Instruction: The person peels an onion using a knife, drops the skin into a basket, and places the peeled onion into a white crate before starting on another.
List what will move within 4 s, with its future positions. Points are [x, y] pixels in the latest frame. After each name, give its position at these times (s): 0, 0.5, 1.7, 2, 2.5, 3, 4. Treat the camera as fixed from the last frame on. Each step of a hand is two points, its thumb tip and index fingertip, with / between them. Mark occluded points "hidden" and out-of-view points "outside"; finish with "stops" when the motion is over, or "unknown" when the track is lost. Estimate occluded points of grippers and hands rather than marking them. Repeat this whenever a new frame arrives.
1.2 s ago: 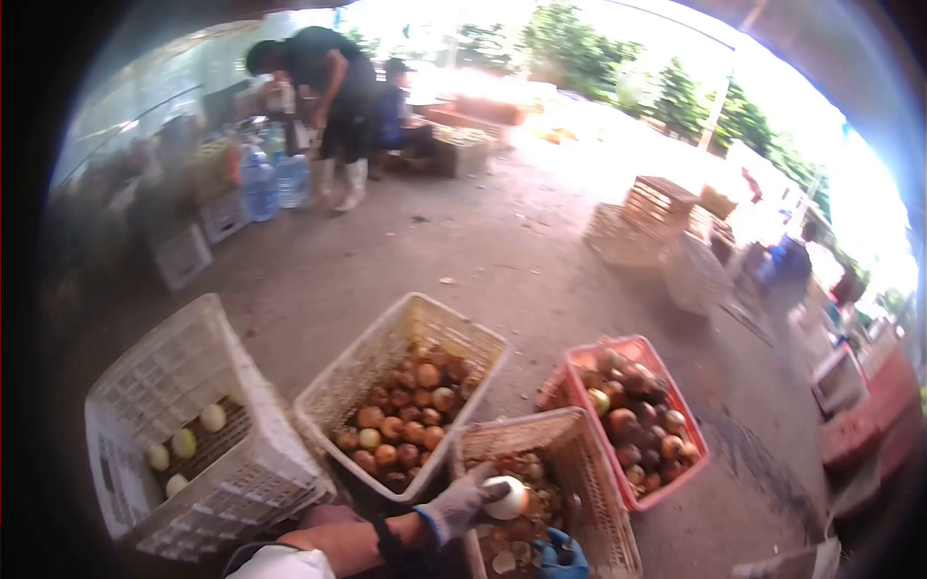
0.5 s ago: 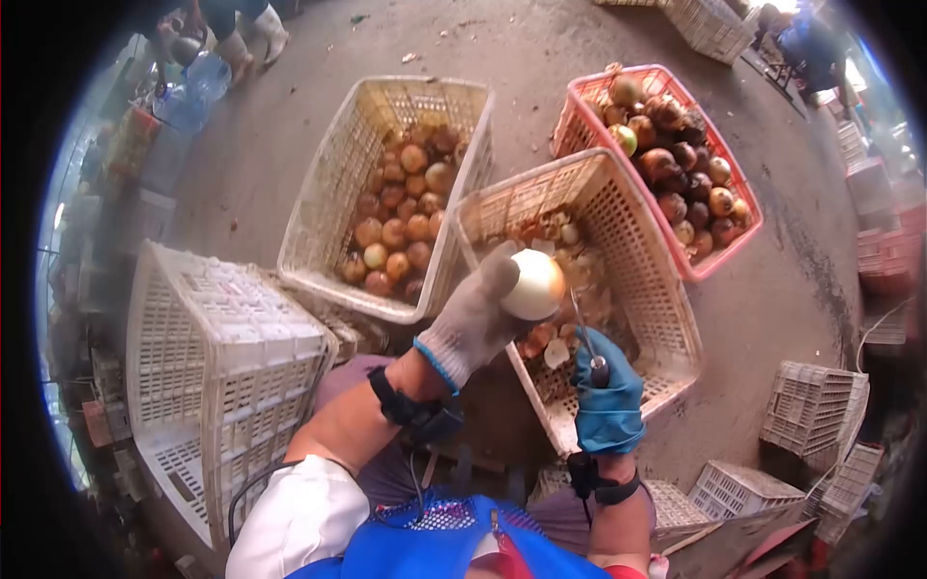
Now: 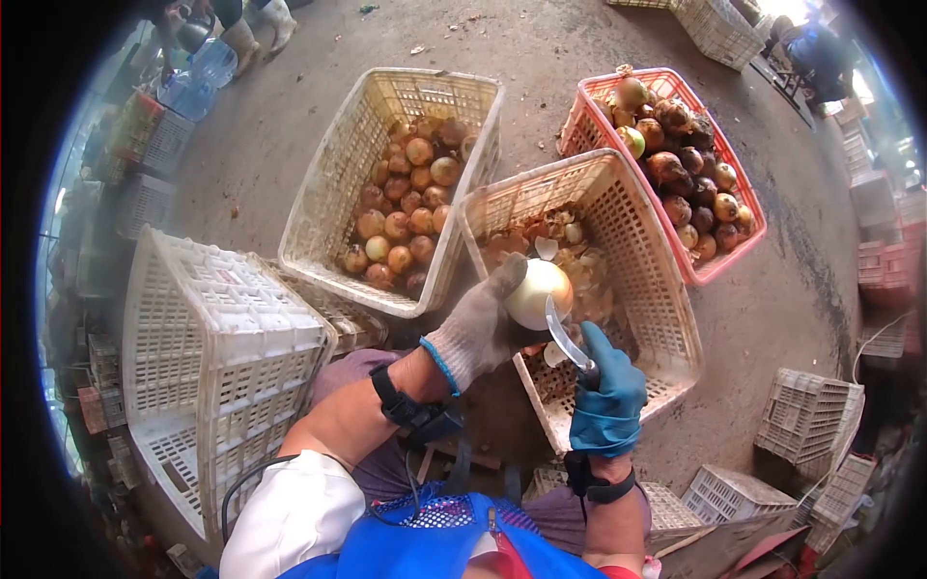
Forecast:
partly peeled white onion: [539, 294] [540, 301] [532, 295] [551, 318] [552, 304] [540, 296] [547, 315]
curved knife with dark handle: [572, 349] [573, 353] [613, 337] [610, 361] [632, 351] [582, 344] [623, 336]
left hand: [513, 251]/[545, 266] [518, 256]/[546, 275] [526, 270]/[529, 259] [563, 331]/[529, 254] [540, 290]/[554, 257] [515, 263]/[552, 273] [542, 289]/[554, 264]
right hand: [595, 366]/[592, 323] [595, 366]/[600, 322] [575, 350]/[571, 343] [582, 354]/[593, 336] [618, 348]/[622, 332] [597, 354]/[601, 319] [580, 354]/[596, 324]

